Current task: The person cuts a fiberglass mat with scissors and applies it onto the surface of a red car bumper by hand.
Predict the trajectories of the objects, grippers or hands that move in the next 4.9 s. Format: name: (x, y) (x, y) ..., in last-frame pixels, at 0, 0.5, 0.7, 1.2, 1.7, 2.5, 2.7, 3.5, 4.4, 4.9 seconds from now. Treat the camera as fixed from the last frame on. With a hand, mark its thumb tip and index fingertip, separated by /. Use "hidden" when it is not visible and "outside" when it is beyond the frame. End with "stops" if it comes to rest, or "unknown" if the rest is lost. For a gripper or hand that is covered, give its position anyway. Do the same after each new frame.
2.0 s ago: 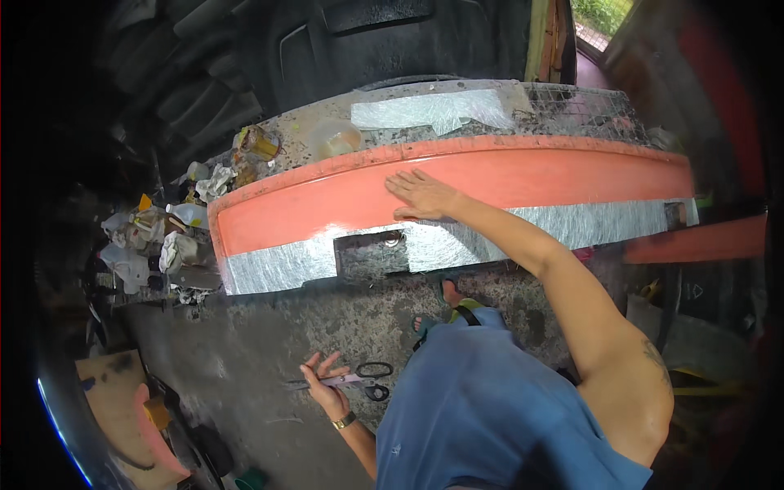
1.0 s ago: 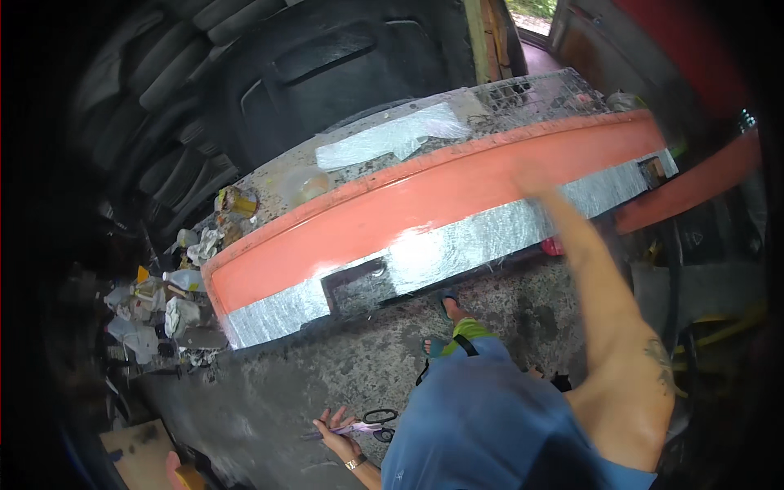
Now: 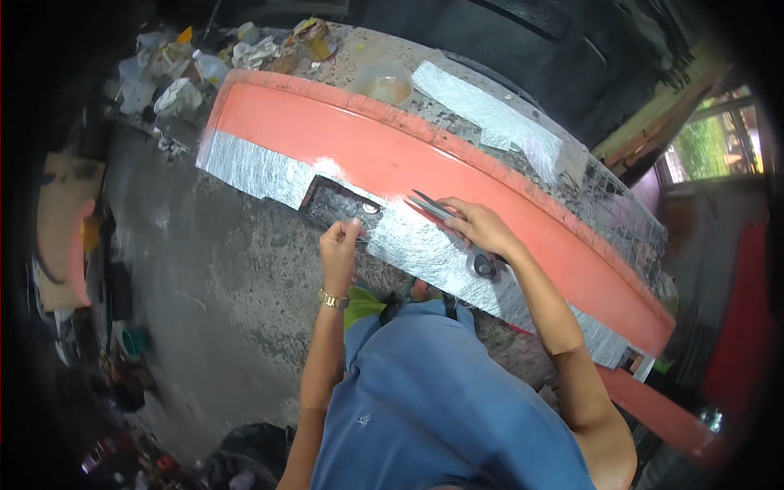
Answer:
black-handled scissors: (456, 225) (439, 215) (436, 215) (433, 216) (433, 210) (431, 210) (438, 203) (434, 211) (432, 208) (433, 204)
left hand: (358, 227)/(358, 231) (391, 210)/(383, 207) (392, 211)/(382, 210) (393, 210)/(381, 212) (388, 208)/(381, 214) (392, 208)/(386, 208) (393, 209)/(381, 208) (396, 211)/(379, 207) (388, 206)/(385, 210) (388, 207)/(383, 208)
right hand: (447, 223)/(440, 208) (431, 212)/(417, 190) (430, 216)/(417, 196) (428, 219)/(412, 200) (428, 212)/(414, 192) (425, 214)/(410, 196) (431, 204)/(420, 184) (428, 215)/(415, 198) (425, 212)/(414, 196) (424, 206)/(411, 193)

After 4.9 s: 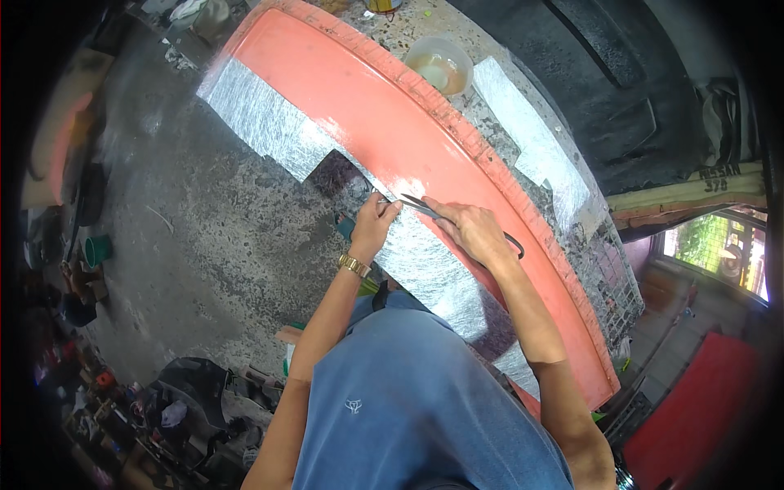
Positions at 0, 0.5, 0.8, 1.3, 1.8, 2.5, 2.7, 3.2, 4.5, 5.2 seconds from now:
black-handled scissors: (451, 222) (470, 220) (495, 262) (479, 275) (517, 275) (503, 384) (496, 400) (486, 409) (510, 329) (514, 318)
left hand: (399, 204)/(391, 199) (396, 200)/(380, 193) (381, 199)/(352, 177) (411, 259)/(416, 249) (424, 258)/(434, 232) (446, 283)/(470, 253) (437, 291)/(461, 262) (413, 339)/(433, 324) (467, 350)/(464, 351) (466, 326)/(463, 325)
right hand: (440, 221)/(430, 202) (461, 217)/(455, 192) (481, 256)/(478, 232) (467, 270)/(464, 248) (514, 269)/(518, 247) (507, 374)/(498, 359) (491, 391)/(483, 375) (466, 416)/(462, 393) (509, 332)/(513, 313) (512, 323)/(512, 305)

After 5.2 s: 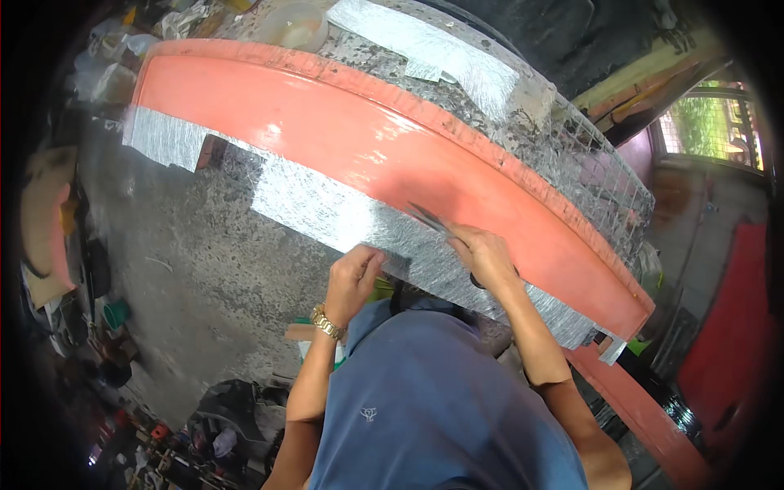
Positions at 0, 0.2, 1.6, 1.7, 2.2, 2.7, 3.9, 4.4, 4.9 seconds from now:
black-handled scissors: (453, 236) (465, 237) (461, 237) (459, 239) (458, 233) (449, 231) (480, 222) (432, 230) (426, 228)
left hand: (380, 257)/(379, 258) (382, 248)/(382, 239) (394, 240)/(396, 212) (394, 240)/(395, 211) (395, 242)/(391, 211) (393, 240)/(392, 210) (386, 239)/(362, 202) (385, 236)/(366, 201) unknown
right hand: (452, 243)/(444, 221) (464, 243)/(456, 219) (462, 241)/(452, 220) (460, 244)/(448, 223) (456, 236)/(447, 216) (447, 235)/(437, 214) (481, 227)/(473, 207) (426, 233)/(421, 208) (421, 233)/(413, 208)

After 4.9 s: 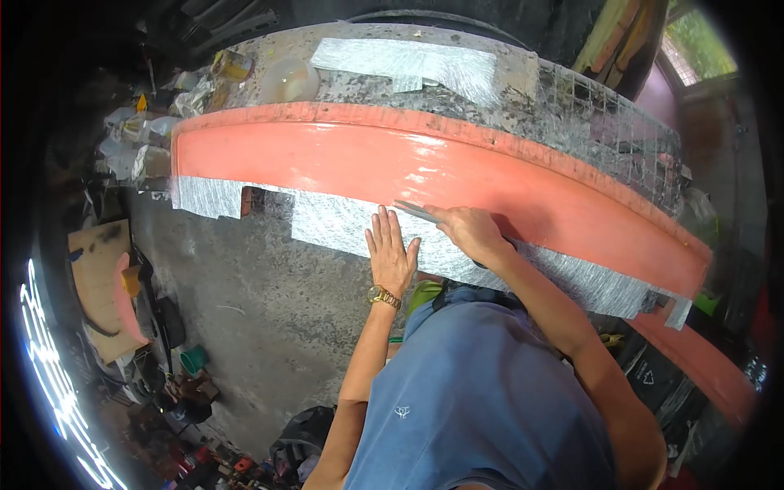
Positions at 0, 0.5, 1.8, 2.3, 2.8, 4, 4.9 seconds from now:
black-handled scissors: (446, 223) (444, 223) (546, 223) (552, 227) (561, 220) (590, 241) (570, 224)
right hand: (442, 228)/(430, 208) (442, 226)/(429, 210) (541, 227)/(525, 214) (550, 231)/(534, 217) (558, 226)/(545, 212) (583, 243)/(574, 224) (564, 231)/(548, 218)

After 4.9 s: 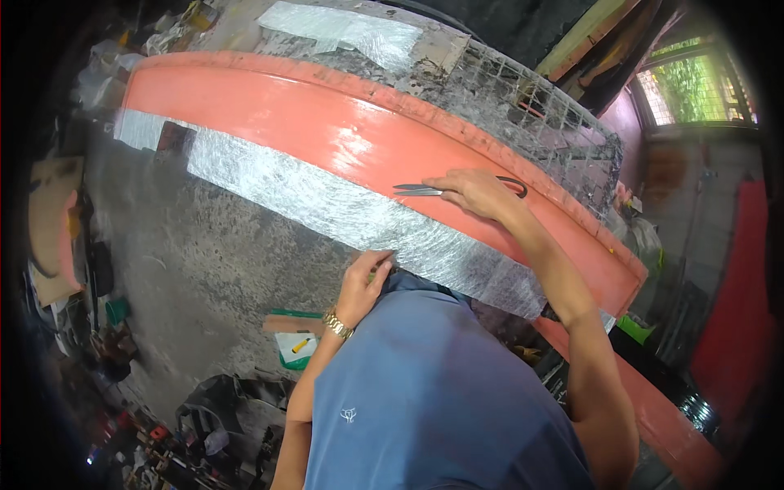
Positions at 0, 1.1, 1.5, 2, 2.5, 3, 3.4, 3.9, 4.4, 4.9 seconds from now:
black-handled scissors: (453, 192) (477, 199) (485, 201) stops
left hand: (389, 265)/(391, 253) (398, 231)/(399, 205) (399, 223)/(395, 195) (400, 235)/(404, 207) (405, 242)/(408, 211) (402, 242)/(403, 213) (403, 238)/(402, 204) (402, 260)/(404, 227) (385, 239)/(375, 209) (376, 221)/(369, 193)
right hand: (444, 197)/(428, 182) (449, 205)/(440, 184) (415, 232)/(405, 202) (418, 241)/(414, 207) (420, 237)/(416, 203) (410, 234)/(406, 197) (429, 242)/(429, 203) (419, 248)/(411, 208) (395, 232)/(381, 194) (388, 239)/(374, 205)

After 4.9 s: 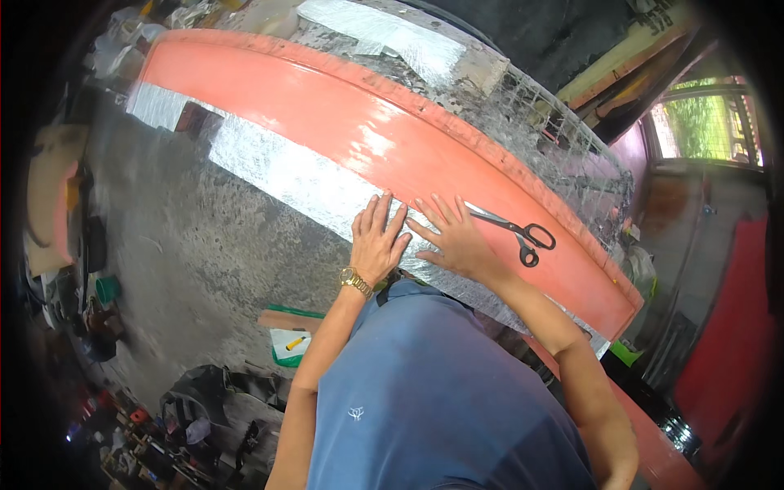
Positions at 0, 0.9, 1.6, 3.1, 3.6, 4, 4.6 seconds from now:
left hand: (409, 236)/(405, 208) (398, 230)/(392, 202) (302, 272)/(295, 261) (316, 297)/(314, 295) (320, 320)/(317, 318) (318, 317)/(315, 315) (318, 283)/(317, 283)
right hand: (419, 256)/(409, 220) (419, 234)/(415, 194) (333, 297)/(313, 266) (412, 245)/(415, 201) (450, 250)/(448, 210) (450, 257)/(456, 216) (497, 227)/(498, 215)

